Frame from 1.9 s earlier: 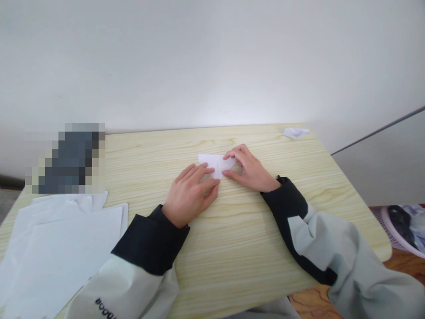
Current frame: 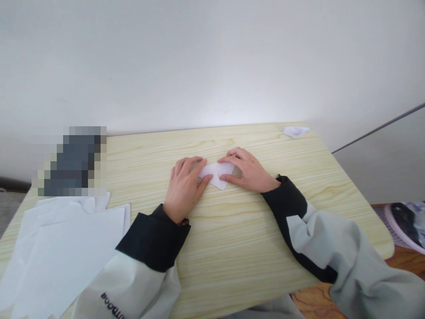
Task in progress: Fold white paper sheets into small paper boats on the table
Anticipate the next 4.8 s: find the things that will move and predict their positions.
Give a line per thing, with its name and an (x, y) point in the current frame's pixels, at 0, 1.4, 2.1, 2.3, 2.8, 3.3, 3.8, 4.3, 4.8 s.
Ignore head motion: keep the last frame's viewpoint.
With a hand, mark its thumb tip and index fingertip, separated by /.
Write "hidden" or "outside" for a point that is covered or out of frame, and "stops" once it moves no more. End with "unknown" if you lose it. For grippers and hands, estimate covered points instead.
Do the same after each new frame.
partly folded white paper boat: (217, 173) (218, 174) (217, 172) (218, 171) (217, 171) (218, 172) (217, 173) (218, 177) (221, 182)
left hand: (209, 175)/(209, 163) (212, 176)/(209, 170) (213, 182)/(215, 176) (212, 184)/(214, 176) (212, 184)/(217, 173) (205, 182)/(209, 179) (206, 180)/(210, 176) (212, 181)/(211, 168) (214, 186)/(211, 168)
right hand: (221, 179)/(218, 163) (220, 180)/(218, 166) (223, 179)/(219, 176) (227, 176)/(227, 177) (224, 179)/(217, 172) (234, 168)/(235, 174) (228, 169)/(228, 158) (222, 181)/(218, 171) (225, 181)/(224, 176)

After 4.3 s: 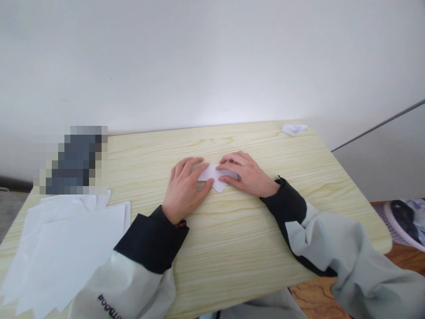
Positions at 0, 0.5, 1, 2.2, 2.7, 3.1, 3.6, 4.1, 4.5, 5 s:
left hand: (211, 179)/(210, 166) (213, 184)/(210, 166) (213, 180)/(212, 177) (212, 180)/(215, 179) (204, 177)/(207, 184) (206, 178)/(211, 179) (204, 179)/(210, 181) (211, 179)/(213, 177) (210, 177)/(210, 175) (199, 177)/(203, 186)
right hand: (220, 179)/(217, 169) (223, 179)/(223, 174) (222, 181)/(226, 177) (226, 178)/(231, 176) (229, 174)/(235, 179) (229, 172)/(232, 177) (228, 173)/(229, 176) (228, 172)/(229, 176) (226, 176)/(231, 179) (228, 173)/(230, 178)

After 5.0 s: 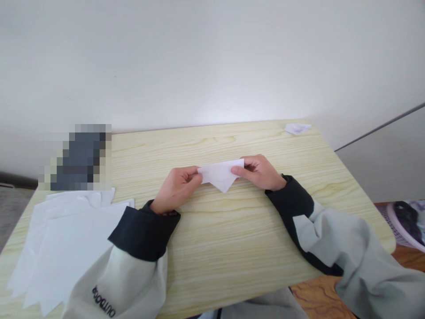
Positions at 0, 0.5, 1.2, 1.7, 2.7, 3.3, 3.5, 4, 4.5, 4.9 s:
left hand: (202, 176)/(206, 184) (211, 175)/(210, 177) (211, 174)/(210, 179) (204, 177)/(208, 185) (216, 180)/(214, 176) (209, 170)/(209, 177) (211, 171)/(210, 174) (214, 175)/(212, 174) (214, 175)/(212, 174) (211, 173)/(211, 179)

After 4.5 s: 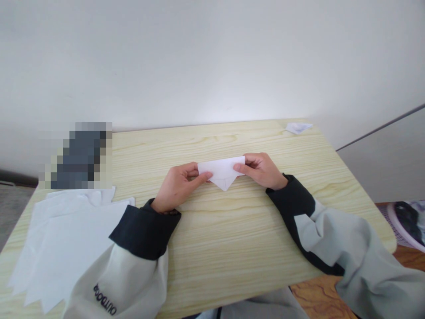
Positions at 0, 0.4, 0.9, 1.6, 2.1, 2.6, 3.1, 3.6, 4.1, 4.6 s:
partly folded white paper boat: (222, 171) (222, 171) (222, 170) (222, 168) (222, 168) (221, 169) (221, 168) (219, 166) (218, 160) (218, 162)
left hand: (215, 174)/(213, 173) (211, 172)/(211, 178) (207, 169)/(207, 179) (211, 170)/(209, 173) (212, 170)/(208, 174) (209, 170)/(206, 177) (208, 169)/(206, 164) (205, 175)/(213, 171) (204, 169)/(208, 166) (207, 171)/(207, 170)
right hand: (234, 168)/(236, 173) (235, 165)/(239, 174) (236, 162)/(241, 174) (235, 162)/(242, 173) (236, 163)/(242, 174) (235, 163)/(242, 174) (234, 169)/(234, 168) (234, 170)/(229, 169) (234, 162)/(229, 164) (232, 168)/(233, 168)

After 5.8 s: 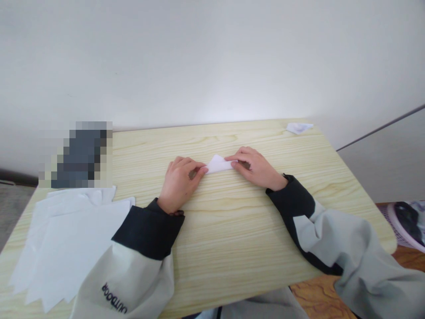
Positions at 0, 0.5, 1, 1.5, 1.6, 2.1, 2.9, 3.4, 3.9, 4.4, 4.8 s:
left hand: (206, 168)/(205, 168) (204, 168)/(205, 167) (203, 167)/(205, 166) (202, 167)/(204, 167) (202, 167)/(205, 167) (203, 172)/(220, 169) (187, 171)/(198, 177) (207, 172)/(206, 165) (212, 175)/(212, 172) (210, 173)/(212, 177) (209, 169)/(216, 177)
right hand: (233, 164)/(225, 160) (233, 164)/(225, 161) (236, 167)/(218, 173) (250, 163)/(240, 171) (250, 163)/(240, 172) (240, 166)/(225, 170) (241, 165)/(226, 169) (231, 170)/(226, 162) (228, 173)/(227, 174) (229, 168)/(230, 169) (232, 163)/(231, 165)

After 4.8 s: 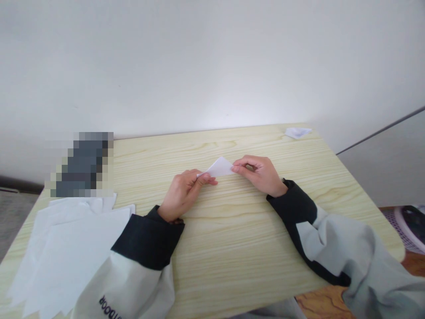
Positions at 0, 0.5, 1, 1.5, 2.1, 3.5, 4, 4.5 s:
left hand: (209, 175)/(217, 182) (211, 176)/(211, 166) (207, 172)/(206, 171) (206, 174)/(208, 172) (210, 176)/(214, 171) (216, 181)/(220, 180) (216, 180)/(221, 179) (214, 178)/(216, 168)
right hand: (232, 168)/(231, 170) (228, 174)/(229, 174) (234, 172)/(230, 175) (232, 173)/(229, 177) (233, 172)/(228, 165) (229, 177)/(222, 174) (229, 176)/(227, 175) (230, 175)/(230, 174)

